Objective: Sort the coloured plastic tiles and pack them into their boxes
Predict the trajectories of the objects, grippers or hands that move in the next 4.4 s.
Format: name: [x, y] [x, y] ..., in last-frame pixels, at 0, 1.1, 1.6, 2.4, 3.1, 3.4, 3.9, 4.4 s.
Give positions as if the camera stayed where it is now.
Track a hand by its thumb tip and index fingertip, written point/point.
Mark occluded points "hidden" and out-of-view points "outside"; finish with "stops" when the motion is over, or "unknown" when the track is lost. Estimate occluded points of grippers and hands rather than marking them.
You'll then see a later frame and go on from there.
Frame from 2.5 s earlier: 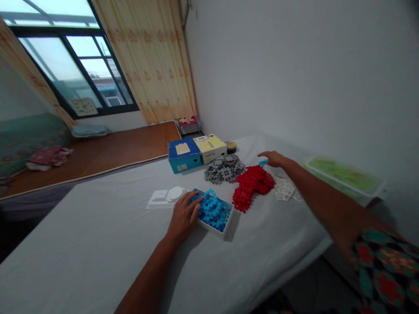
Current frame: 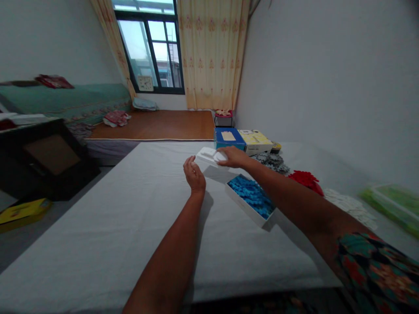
white moulded box lid: [211, 157] [249, 188] [250, 189] [276, 173] [271, 176] [265, 179] stops
left hand: [193, 163]/[196, 157] [210, 167]/[215, 165] [210, 167]/[214, 165] [255, 184]/[258, 179] [242, 172]/[248, 171] [237, 194]/[242, 184] [246, 187]/[248, 177] [260, 192]/[261, 189]
right hand: [219, 167]/[218, 155] [256, 199]/[257, 185] [255, 217]/[263, 177] [288, 178]/[286, 168] [283, 182]/[280, 172] [276, 186]/[274, 175] stops

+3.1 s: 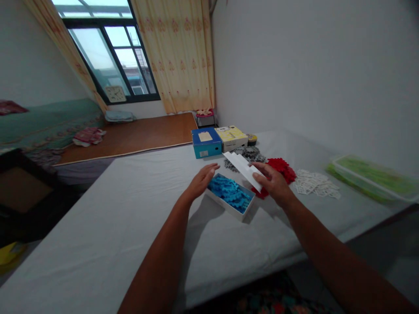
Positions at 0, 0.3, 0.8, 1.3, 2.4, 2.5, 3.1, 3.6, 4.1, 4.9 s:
white rectangular box: [230, 197] [230, 197] [230, 197] [230, 197] [230, 197] [230, 197] [227, 200] [227, 197] [286, 138] hidden
white moulded box lid: [244, 170] [239, 175] [240, 174] [242, 174] [227, 189] [227, 189] [228, 188] [229, 185] [289, 129] [303, 138]
left hand: [215, 172]/[222, 169] [216, 194]/[220, 183] [224, 185]/[226, 175] [237, 188]/[239, 185] [192, 168]/[201, 167] [193, 168]/[201, 168] [198, 170]/[204, 171] [192, 170]/[198, 170] [190, 172]/[194, 172] [194, 172]/[195, 175]
right hand: [253, 175]/[251, 165] [248, 179]/[246, 169] [248, 179]/[247, 168] [250, 178]/[249, 168] [235, 198]/[232, 184] [235, 199]/[230, 185] [240, 209]/[245, 171] [241, 210]/[250, 175] [295, 148]/[312, 123] unknown

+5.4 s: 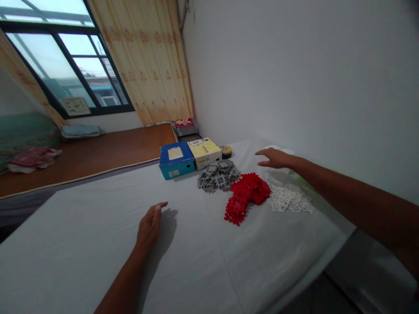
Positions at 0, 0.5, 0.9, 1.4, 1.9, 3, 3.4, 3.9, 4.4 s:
round black tin: [226, 154] [226, 154] [229, 152] [232, 149] [200, 234] [191, 223] [193, 222] stops
round yellow patterned tin lid: [226, 149] [226, 149] [229, 147] [232, 145] [210, 230] [233, 256] stops
bunch of white tiles: [289, 199] [289, 199] [289, 199] [289, 199] [289, 199] [289, 199] [289, 199] [289, 199] [280, 192]
left hand: [161, 206]/[167, 205] [164, 211]/[171, 207] [168, 214]/[175, 209] [172, 215]/[178, 209] [211, 261]/[204, 209] [191, 236]/[186, 200] [192, 233]/[188, 200] [193, 233]/[188, 200] [193, 236]/[190, 202]
right hand: [259, 163]/[255, 154] [232, 159]/[229, 150] unknown

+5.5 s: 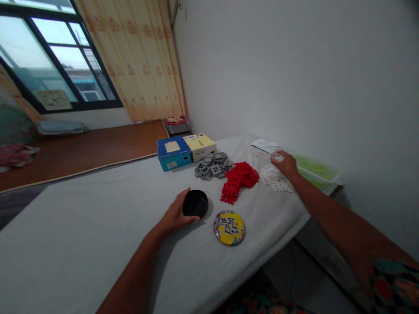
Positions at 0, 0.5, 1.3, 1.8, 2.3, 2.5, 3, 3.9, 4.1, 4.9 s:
bunch of white tiles: [278, 158] [196, 190] [197, 203] [197, 202] [197, 202] [197, 203] [198, 202] [198, 204] hidden hidden
bunch of white tiles: [276, 178] [276, 178] [271, 177] [268, 176] [273, 177] [273, 175] [276, 169] [194, 187] [195, 198] [197, 201]
right hand: [272, 157]/[273, 157] [191, 190]/[191, 188] [261, 172]/[259, 166] [264, 185]/[266, 168] [268, 179]/[267, 173] [269, 177]/[268, 174] [272, 168]/[271, 167] [189, 186]/[189, 185] [191, 201]/[187, 195] [224, 181]/[223, 173]

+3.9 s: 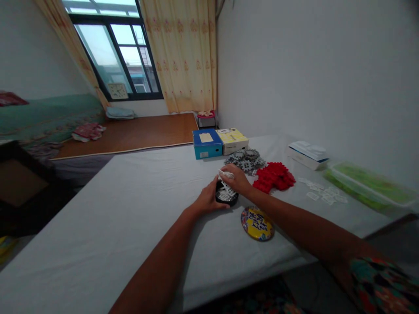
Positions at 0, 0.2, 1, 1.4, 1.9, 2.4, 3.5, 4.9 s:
bunch of white tiles: [226, 175] [226, 186] stops
right hand: [221, 174]/[220, 174] [221, 188]/[218, 182] [252, 177]/[251, 169] [256, 176]/[252, 170] [253, 167]/[250, 166] [258, 198]/[251, 195] [304, 185]/[314, 176] [301, 174]/[304, 177]

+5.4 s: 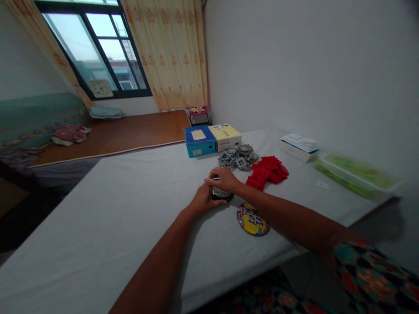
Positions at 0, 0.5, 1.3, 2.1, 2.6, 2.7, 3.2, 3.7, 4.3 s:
round yellow patterned tin lid: [253, 219] [253, 219] [253, 219] [253, 219] [253, 219] [252, 219] [225, 190] [222, 186] [220, 188]
left hand: [225, 202]/[219, 176] [220, 192]/[221, 178] [222, 192]/[221, 180] [218, 196]/[215, 179] [216, 193]/[214, 182] [216, 197]/[213, 180] [214, 199]/[209, 177] stops
right hand: [206, 179]/[212, 181] [282, 168]/[277, 166] [267, 171]/[260, 170] [228, 181]/[222, 173] [243, 206]/[234, 195] [252, 233]/[238, 206] [225, 205]/[218, 181] [219, 199]/[214, 177] [220, 205]/[212, 176]

